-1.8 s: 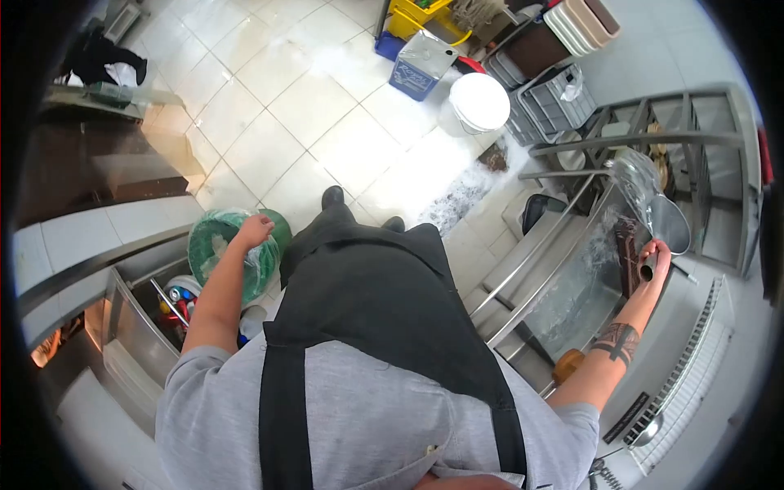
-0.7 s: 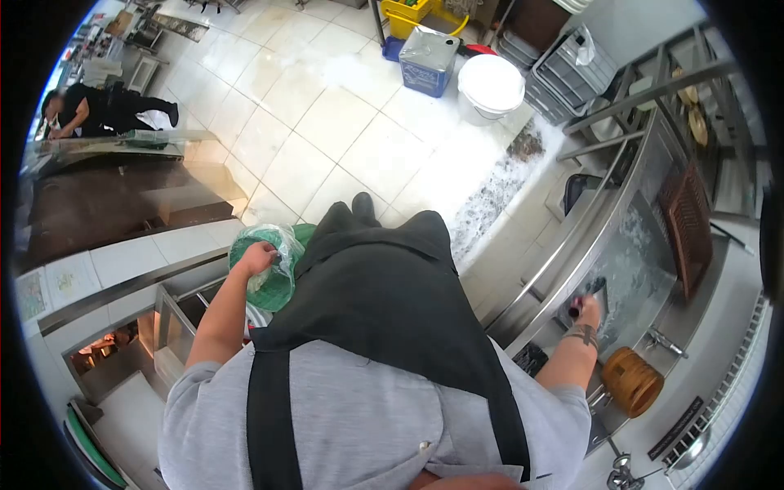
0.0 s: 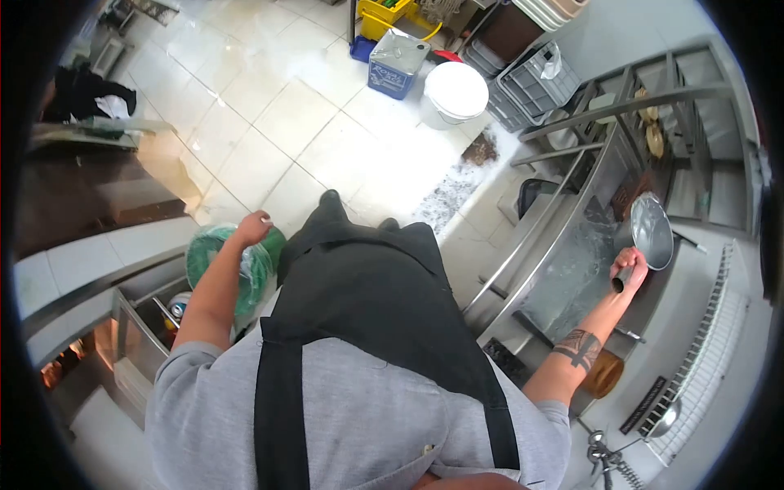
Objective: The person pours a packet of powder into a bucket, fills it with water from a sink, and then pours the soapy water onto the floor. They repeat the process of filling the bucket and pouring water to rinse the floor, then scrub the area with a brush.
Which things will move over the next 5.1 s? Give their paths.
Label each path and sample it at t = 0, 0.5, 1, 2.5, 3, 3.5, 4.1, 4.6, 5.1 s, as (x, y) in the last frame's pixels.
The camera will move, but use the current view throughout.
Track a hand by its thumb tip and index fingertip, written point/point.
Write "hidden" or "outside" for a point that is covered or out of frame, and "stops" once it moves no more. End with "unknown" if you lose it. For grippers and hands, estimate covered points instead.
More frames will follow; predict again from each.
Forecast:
metal saucepan with long handle: (650, 232) (667, 132) (642, 250) (664, 140) (663, 230) (558, 287) (654, 216) (671, 120) (622, 270)
left hand: (272, 223)/(270, 221) (258, 260)/(252, 250) (261, 237)/(257, 228) (268, 266)/(267, 262) (270, 241)/(268, 238) (259, 241)/(257, 235) (275, 224)/(274, 219) (267, 270)/(268, 270) (275, 236)/(273, 230)
right hand: (638, 249)/(637, 259) (651, 143)/(650, 147) (614, 257)/(622, 260) (646, 146)/(647, 152) (634, 231)/(643, 233) (551, 279)/(550, 280) (644, 236)/(644, 241) (652, 134)/(650, 139) (596, 268)/(592, 273)

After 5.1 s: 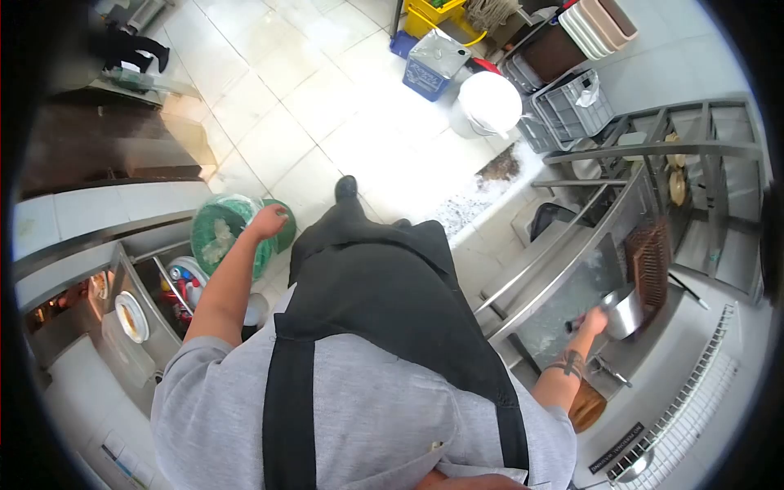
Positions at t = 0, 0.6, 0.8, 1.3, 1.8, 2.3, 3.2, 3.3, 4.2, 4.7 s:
metal saucepan with long handle: (622, 312) (584, 307) (627, 295) (671, 191) (671, 194) (571, 304) hidden hidden hidden hidden
white plastic bucket: (488, 105) (488, 105) (488, 105) (488, 105) (488, 105) (488, 105) (488, 105) (490, 99) (466, 96) (383, 116)
left hand: (286, 218)/(285, 212) (289, 211)/(289, 203) (298, 212)/(298, 203) (277, 229)/(275, 225) (275, 177)/(276, 174) (279, 140)/(278, 140) (372, 173)/(367, 178) (375, 169)/(370, 173) (325, 247)/(325, 249) (296, 254)/(300, 255)
right hand: (598, 305)/(593, 310) (577, 316)/(575, 320) (610, 307)/(607, 314) (654, 199)/(652, 204) (632, 190)/(637, 194) (602, 274)/(598, 275) (501, 133)/(501, 137) (518, 120)/(515, 122) (480, 84)/(476, 91) (386, 104)/(386, 107)

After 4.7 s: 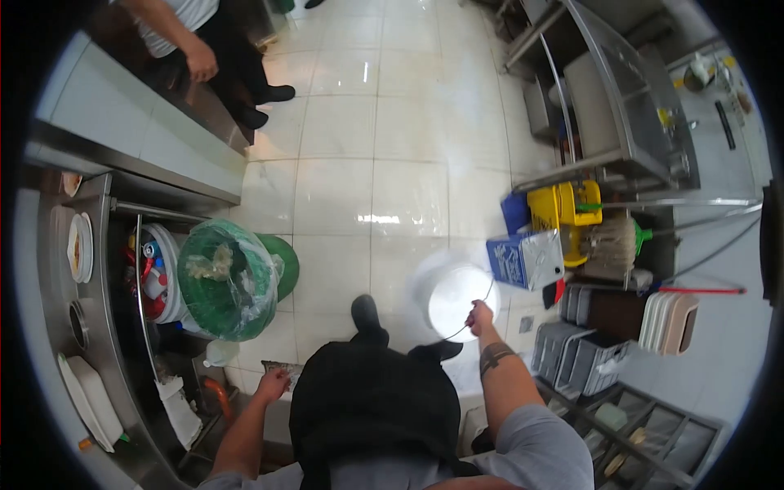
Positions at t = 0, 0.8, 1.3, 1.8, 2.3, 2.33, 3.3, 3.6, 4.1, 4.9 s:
white plastic bucket: (461, 301) (342, 277) (404, 206) (481, 148) (507, 140) (505, 140) (342, 154) (309, 167) (317, 170) (393, 81)
left hand: (289, 376)/(291, 374) (300, 312)/(313, 303) (357, 256)/(362, 260) (442, 180)/(444, 186) (456, 162)/(458, 172) (454, 163)/(456, 173) (299, 228)/(311, 230) (291, 252)/(302, 244) (311, 258)/(325, 256) (369, 108)/(371, 116)
right hand: (476, 301)/(472, 303) (347, 253)/(357, 266) (428, 176)/(433, 181) (519, 119)/(522, 125) (565, 111)/(566, 116) (563, 112)/(564, 117) (359, 111)/(366, 115) (295, 123)/(307, 127) (292, 131)/(302, 133) (409, 60)/(413, 64)

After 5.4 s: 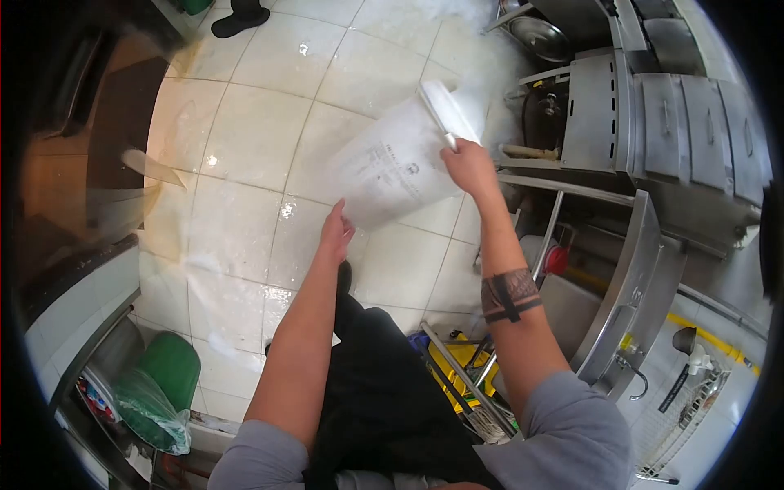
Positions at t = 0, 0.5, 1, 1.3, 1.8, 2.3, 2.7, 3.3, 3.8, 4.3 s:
white plastic bucket: (398, 162) (369, 196) (232, 308) (290, 241) (402, 203) (348, 349) (349, 445) outside (374, 452) (391, 450)
left hand: (343, 201)/(346, 213) (292, 254)/(303, 254) (199, 361)/(203, 360) (259, 281)/(263, 277) (370, 259)/(360, 268) (260, 390)/(253, 379) (261, 438)/(255, 427) (250, 440)/(259, 434) outside outside
right hand: (449, 151)/(454, 152) (380, 231)/(392, 234) (259, 287)/(264, 285) (332, 239)/(334, 234) (427, 220)/(440, 210) (414, 451)/(411, 455) outside outside (385, 478)/(383, 473) outside

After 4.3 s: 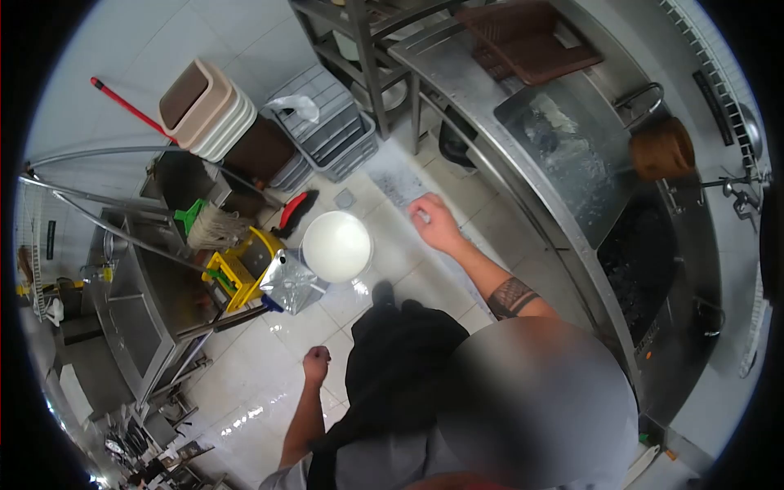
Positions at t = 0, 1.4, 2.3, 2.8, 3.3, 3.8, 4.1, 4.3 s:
clear plastic packet of white powder: (295, 108) (294, 91) (335, 195) (346, 192) (366, 218) (277, 192) (284, 142) (300, 93)
left hand: (324, 348)/(328, 352) (284, 70)/(285, 75) (291, 231)/(292, 226) (300, 246)/(299, 243) (303, 227)/(305, 227) (298, 203)/(300, 192) (276, 124)/(278, 115) (304, 96)/(304, 86)
right hand: (416, 217)/(416, 212) (464, 135)/(471, 107) (329, 197)/(342, 200) (325, 220)/(340, 218) (366, 230)/(375, 228) (436, 269)/(436, 264) (482, 229)/(479, 223) (555, 153)/(554, 151)

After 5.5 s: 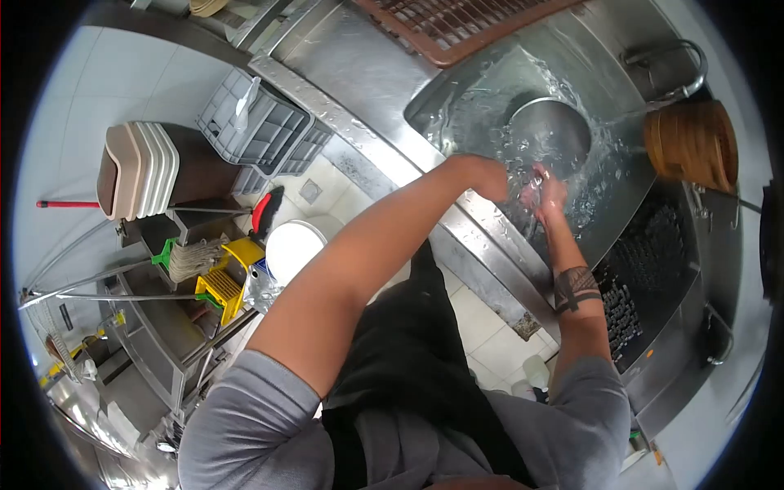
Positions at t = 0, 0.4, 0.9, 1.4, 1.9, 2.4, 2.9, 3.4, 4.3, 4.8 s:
metal saucepan with long handle: (548, 138) (628, 87) (650, 68) (549, 137) (507, 212) (257, 367) (101, 315) (582, 145) (467, 377) (161, 354)
left hand: (497, 195)/(488, 195) (541, 177)/(539, 171) (509, 156)/(516, 146) (297, 302)/(298, 294) (344, 403)/(343, 401) (370, 423)/(372, 420) (424, 446)/(425, 442) (412, 455)/(412, 451) (400, 446)/(399, 441) (428, 452)/(427, 446)
right hand: (539, 169)/(534, 171) (604, 104)/(607, 107) (621, 111)/(628, 105) (561, 159)/(560, 166) (548, 215)/(547, 232) (306, 384)/(328, 393) (170, 363)/(163, 332) (595, 193)/(603, 172) (512, 365)/(527, 374) (220, 384)/(241, 375)

